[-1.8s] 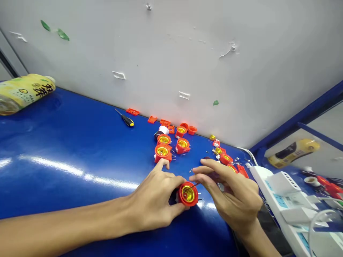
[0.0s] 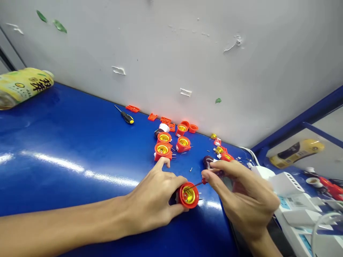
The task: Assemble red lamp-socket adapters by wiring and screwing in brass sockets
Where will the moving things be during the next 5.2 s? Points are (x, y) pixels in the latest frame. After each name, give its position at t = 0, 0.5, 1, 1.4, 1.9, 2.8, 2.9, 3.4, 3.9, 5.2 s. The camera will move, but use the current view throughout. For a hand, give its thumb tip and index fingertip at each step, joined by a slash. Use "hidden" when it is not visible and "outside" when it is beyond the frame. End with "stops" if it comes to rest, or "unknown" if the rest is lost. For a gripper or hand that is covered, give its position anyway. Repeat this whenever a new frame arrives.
screwdriver with translucent red handle: (204, 181) (204, 183) (203, 183) (217, 198) (217, 191) (206, 194) (203, 191) (204, 190) (204, 187) (204, 194)
left hand: (186, 204)/(188, 194) (187, 201)/(197, 186) (187, 203)/(197, 188) (188, 202)/(197, 185) (188, 200)/(197, 184) (185, 199)/(195, 185) (187, 199)/(196, 185) (187, 199)/(195, 185) (187, 202)/(196, 185) (187, 199)/(194, 187)
right hand: (207, 169)/(211, 168) (205, 169)/(213, 177) (208, 183)/(195, 170) (222, 199)/(222, 194) (221, 193)/(221, 190) (211, 177)/(212, 185) (207, 188)/(202, 178) (209, 185)/(203, 174) (213, 185)/(203, 163) (206, 190)/(200, 175)

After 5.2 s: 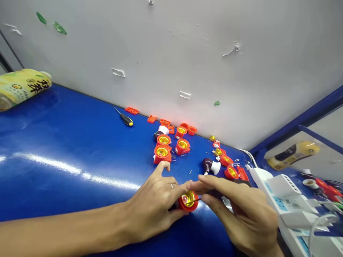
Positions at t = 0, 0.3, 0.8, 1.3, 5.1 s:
red lamp-socket adapter with brass socket: (188, 200) (188, 198) (187, 199) (187, 192) (185, 193)
screwdriver with translucent red handle: (204, 198) (206, 193) (203, 197) hidden (206, 205)
left hand: (187, 202)/(193, 190) (186, 203)/(194, 190) (185, 203)/(193, 186) (179, 191)/(194, 179) (186, 198)/(191, 183)
right hand: (205, 193)/(200, 179) (215, 195)/(200, 172) (207, 193)/(207, 190) (219, 174)/(217, 184) unknown

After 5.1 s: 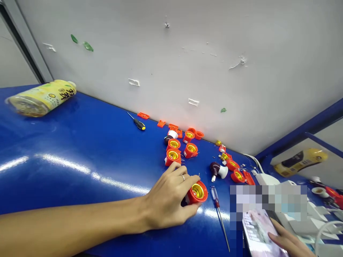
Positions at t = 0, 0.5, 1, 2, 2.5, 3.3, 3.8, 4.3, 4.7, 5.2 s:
red lamp-socket adapter with brass socket: (197, 193) (197, 192) (199, 201) (174, 139) (161, 143) (145, 147) stops
screwdriver with translucent red handle: (217, 205) (217, 205) (217, 205) (278, 174) (259, 168) (267, 165) (258, 165) (255, 166) (255, 166) (265, 205)
left hand: (197, 198)/(202, 184) (197, 198)/(202, 182) (198, 205)/(204, 191) (177, 145)/(175, 127) unknown

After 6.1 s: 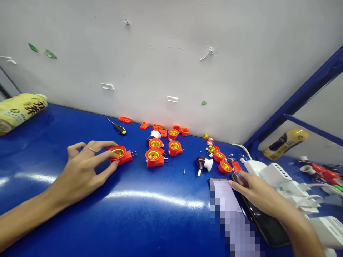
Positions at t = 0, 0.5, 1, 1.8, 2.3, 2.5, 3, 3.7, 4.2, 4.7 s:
screwdriver with translucent red handle: (241, 180) (240, 180) (241, 182) (247, 191) (247, 183) hidden hidden hidden hidden hidden
red plastic cover plate with holes: (164, 133) (164, 133) (164, 133) (164, 133) (164, 133) (164, 133) (164, 133) hidden hidden (174, 132)
left hand: (115, 158)/(119, 157) (116, 156)/(118, 156) (115, 156)/(118, 156) (116, 156)/(119, 154) (117, 155)/(119, 150) (115, 157)/(116, 147) (148, 155)/(149, 151) (168, 134)/(166, 129) (168, 136)/(166, 131) (177, 142)/(181, 131)
right hand: (229, 180)/(244, 189) (229, 180)/(242, 189) (227, 183)/(244, 189) (236, 202)/(248, 200) (232, 179)/(245, 191) (237, 169)/(245, 184) (257, 165)/(256, 181) (266, 164)/(261, 180) (267, 162)/(262, 178) (264, 163)/(260, 179)

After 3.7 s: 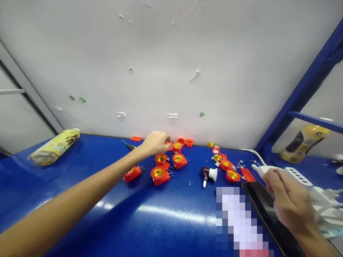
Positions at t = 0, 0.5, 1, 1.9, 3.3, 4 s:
red plastic cover plate with holes: hidden hidden (177, 145) (189, 207) stops
red plastic cover plate: (164, 141) (164, 141) (164, 141) (164, 141) hidden (193, 242)
left hand: (172, 147)/(170, 142) (174, 148)/(172, 144) (180, 154)/(183, 143) (178, 160)/(182, 158) unknown
right hand: (268, 170)/(269, 188) (268, 167)/(269, 185) (266, 168)/(268, 186) (260, 169)/(264, 186) (262, 169)/(267, 187) (263, 173)/(269, 190)

